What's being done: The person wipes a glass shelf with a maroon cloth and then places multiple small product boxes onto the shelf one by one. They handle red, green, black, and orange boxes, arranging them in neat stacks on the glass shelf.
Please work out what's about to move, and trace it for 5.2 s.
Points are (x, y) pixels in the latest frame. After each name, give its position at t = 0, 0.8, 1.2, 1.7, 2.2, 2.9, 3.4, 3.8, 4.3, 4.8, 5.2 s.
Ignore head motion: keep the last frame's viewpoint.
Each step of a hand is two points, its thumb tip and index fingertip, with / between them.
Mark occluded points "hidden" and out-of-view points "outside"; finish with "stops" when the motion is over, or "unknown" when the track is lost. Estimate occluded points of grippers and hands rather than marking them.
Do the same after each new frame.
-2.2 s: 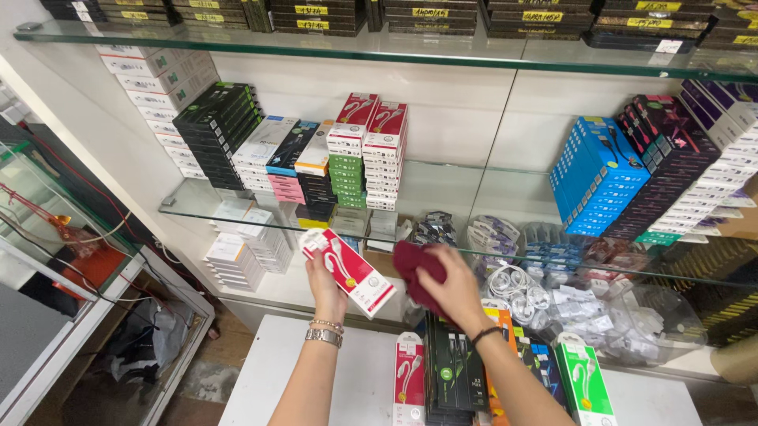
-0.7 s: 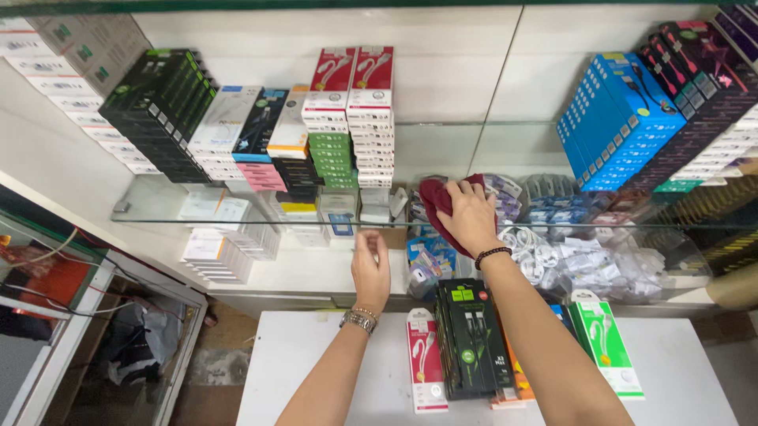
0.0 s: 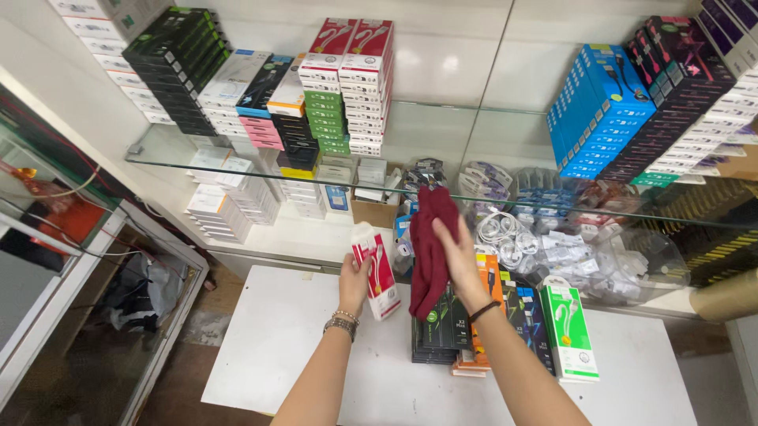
maroon cloth: (431, 248) (388, 223) (383, 263) (391, 243) (428, 156) (423, 171) (423, 171) (486, 171) (493, 128) (503, 159) (520, 235)
red and white cable box: (377, 272) (362, 242) (328, 230) (319, 238) (342, 207) (371, 36) stops
left hand: (372, 252)/(369, 254) (378, 236)/(372, 229) (318, 197)/(324, 195) (287, 220)/(290, 221) (321, 182)/(321, 178) (356, 77)/(354, 50) (359, 89)/(347, 48) (427, 188)/(428, 168) (430, 178)/(419, 147) (421, 180)/(417, 155) (434, 280)/(404, 255)
right hand: (437, 224)/(439, 210) (382, 200)/(392, 181) (360, 245)/(366, 215) (371, 232)/(387, 213) (422, 150)/(444, 132) (383, 70)/(410, 36) (430, 95)/(442, 78) (480, 186)/(488, 160) (473, 132)/(481, 117) (486, 174)/(497, 156) (529, 222)/(522, 216)

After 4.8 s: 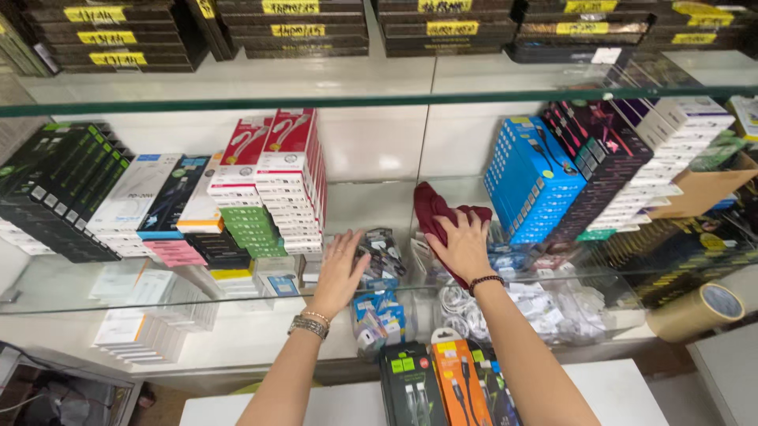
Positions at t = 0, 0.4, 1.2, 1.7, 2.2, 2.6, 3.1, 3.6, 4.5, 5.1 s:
maroon cloth: (443, 225) (474, 302) (418, 316) (402, 341) (416, 369) (409, 363) (412, 327) (458, 244) (474, 260) (445, 283)
black and green cable box: (415, 388) (410, 396) (393, 385) (370, 380) (329, 318) (355, 322) (370, 271) (368, 243) (342, 208) (330, 198)
black and green cable box: hidden hidden hidden (404, 399) (404, 399) (404, 399) (404, 399) (404, 399) (404, 399) (396, 385)
left hand: (367, 256)/(357, 230) (399, 359)/(363, 337) (390, 355)/(389, 340) (378, 363)/(373, 348) (311, 297)/(324, 287) (331, 298)/(352, 285) (359, 280)/(355, 272) (364, 271)/(346, 252) (358, 264)/(350, 230) (391, 356)/(363, 355)
right hand: (430, 237)/(438, 217) (481, 284)/(473, 276) (415, 292)/(418, 276) (396, 314)/(398, 289) (397, 351)/(403, 317) (396, 361)/(392, 326) (402, 311)/(407, 282) (428, 249)/(439, 221) (363, 237)/(365, 204) (435, 264)/(440, 241)

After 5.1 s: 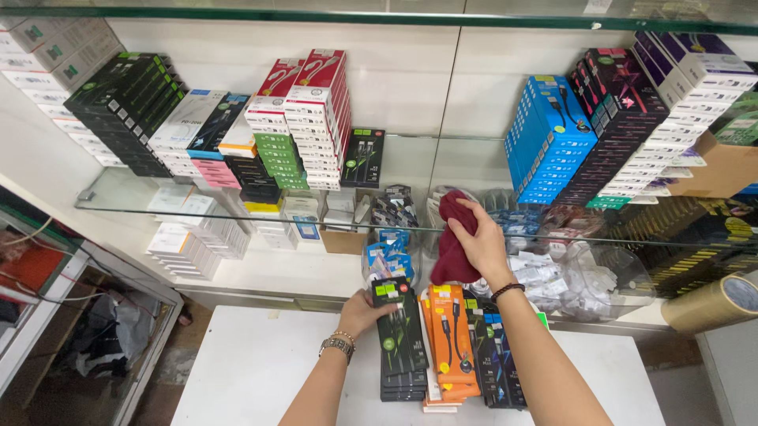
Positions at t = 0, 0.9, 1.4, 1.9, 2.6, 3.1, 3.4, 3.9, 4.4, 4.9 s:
maroon cloth: (457, 239) (372, 250) (382, 278) (406, 278) (466, 183) (466, 183) (466, 183) (457, 227) (399, 273) (405, 242)
black and green cable box: (399, 328) (373, 282) (353, 249) (349, 237) (374, 163) (363, 147) stops
black and green cable box: hidden (401, 331) (401, 331) (401, 331) (401, 331) (401, 331) (401, 331) (396, 332) (379, 280) (395, 255)
left hand: (399, 305)/(373, 302) (394, 268)/(385, 247) (347, 223)/(329, 209) (314, 213)/(317, 208) (365, 190)/(351, 168) (371, 214)/(365, 174) (365, 226)/(360, 214) (399, 305)/(374, 304) (362, 237)/(385, 230) (404, 260)/(396, 239)
right hand: (450, 222)/(459, 201) (379, 232)/(390, 200) (379, 267)/(384, 237) (392, 256)/(395, 236) (385, 184)/(398, 164) (375, 186)/(386, 159) (412, 181)/(428, 152) (445, 221)/(446, 204) (385, 267)/(388, 233) (404, 224)/(400, 205)

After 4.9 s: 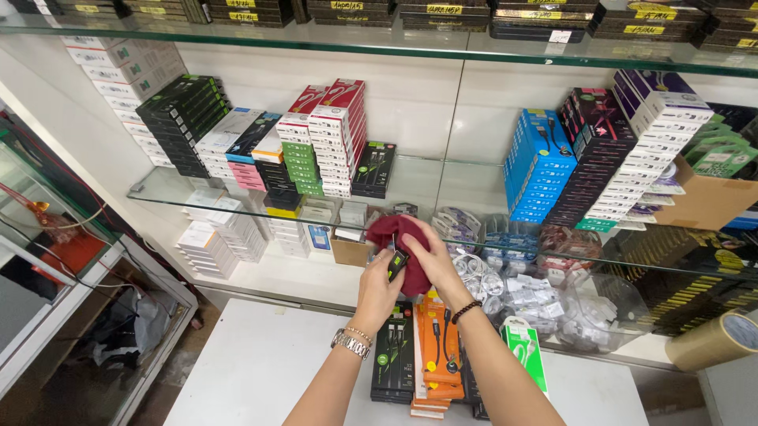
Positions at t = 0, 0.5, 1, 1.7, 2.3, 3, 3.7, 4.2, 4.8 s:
maroon cloth: (405, 246) (409, 312) (423, 271) (467, 216) (467, 216) (460, 221) (441, 249) stops
black and green cable box: (397, 262) (370, 246) (356, 226) (400, 223) (378, 168) (375, 160) stops
black and green cable box: (393, 353) (393, 353) (393, 353) (393, 353) (393, 353) (393, 353) (381, 307) (394, 300) (397, 276)
left hand: (406, 269)/(400, 251) (357, 220)/(359, 216) (340, 226)/(338, 224) (387, 194)/(383, 197) (376, 229)/(374, 198) (384, 250)/(373, 263) (380, 284)/(377, 278) (405, 281)/(402, 274) (396, 257)/(393, 244)
right hand: (408, 237)/(407, 220) (405, 284)/(403, 267) (426, 246)/(420, 242) (430, 209)/(438, 190) (389, 204)/(404, 180) (445, 229)/(475, 193) (445, 250)/(451, 231) (426, 233)/(433, 219) (441, 230)/(432, 223)

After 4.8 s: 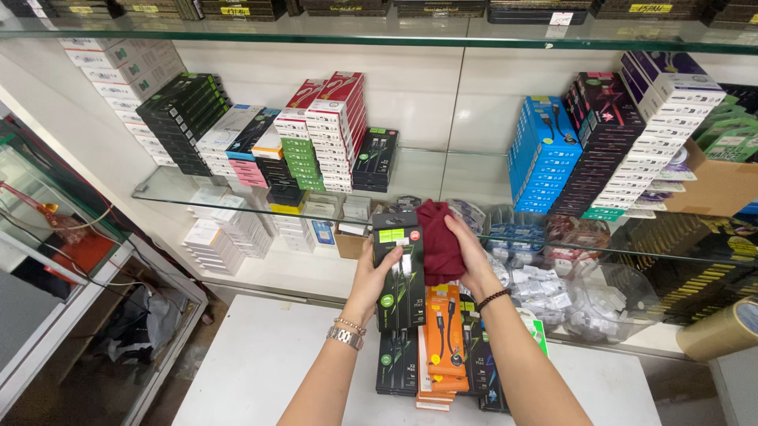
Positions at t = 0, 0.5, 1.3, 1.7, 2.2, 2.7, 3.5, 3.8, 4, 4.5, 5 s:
maroon cloth: (439, 243) (426, 232) (482, 212) (482, 212) (460, 210) (431, 248) (395, 243) (403, 248) (415, 273) (427, 230) (470, 189)
black and green cable box: (399, 270) (351, 241) (380, 152) (378, 150) (375, 145) stops
black and green cable box: (398, 357) (398, 357) (398, 357) (398, 357) (398, 357) (378, 298) (382, 265) (382, 258) (347, 234) (345, 234) (389, 198)
left hand: (399, 251)/(395, 237) (327, 222)/(331, 218) (373, 193)/(364, 175) (381, 221)/(377, 186) (406, 303)/(375, 317) (375, 276)/(371, 274) (396, 264)/(392, 257) (377, 228)/(375, 223) (316, 212)/(323, 208) (320, 217)/(333, 216) (382, 181)/(363, 166)
right hand: (444, 222)/(436, 215) (426, 226)/(435, 210) (399, 174)/(411, 161) (391, 193)/(399, 167) (454, 232)/(461, 210) (436, 239)/(437, 227) (393, 241)/(398, 224) (399, 242)/(406, 225) (409, 266)/(412, 251) (428, 222)/(441, 206) (405, 223)/(411, 195)

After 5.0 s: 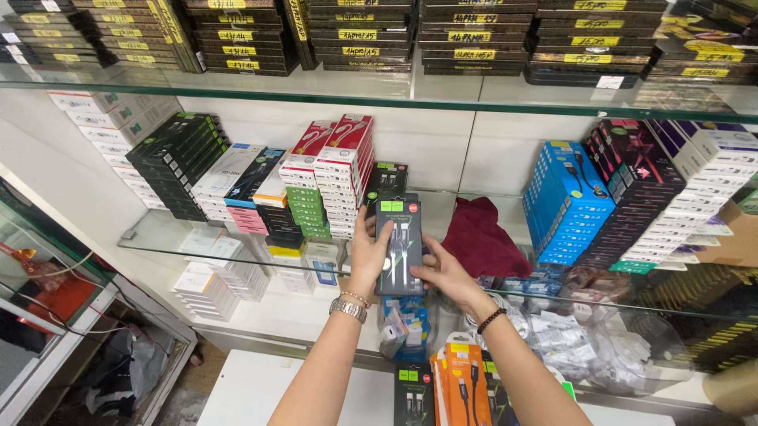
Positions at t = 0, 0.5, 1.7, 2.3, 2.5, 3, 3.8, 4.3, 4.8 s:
maroon cloth: (483, 240) (483, 240) (454, 298) (428, 315) (418, 307) (416, 321) (450, 263) (481, 244) (481, 244)
black and green cable box: (399, 245) (390, 188) (380, 180) (380, 180) (380, 180) (380, 180) (380, 180) (380, 180) hidden
black and green cable box: (415, 400) (415, 400) (406, 412) (399, 363) (392, 325) (389, 335) (367, 311) (399, 234) (388, 187)
left hand: (389, 224)/(369, 207) (387, 252)/(388, 215) (410, 381)/(387, 375) (391, 318)/(397, 321) (401, 330)/(393, 323) (380, 296)/(382, 291) (338, 282)/(351, 274) (381, 220)/(355, 198) (384, 240)/(382, 208)
right hand: (414, 268)/(419, 236) (400, 218)/(420, 193) (460, 290)/(460, 278) (426, 295)/(435, 272) (412, 296)/(417, 271) (401, 305)/(397, 285) (450, 253)/(465, 235) (415, 254)/(419, 228) (393, 222)/(405, 187)

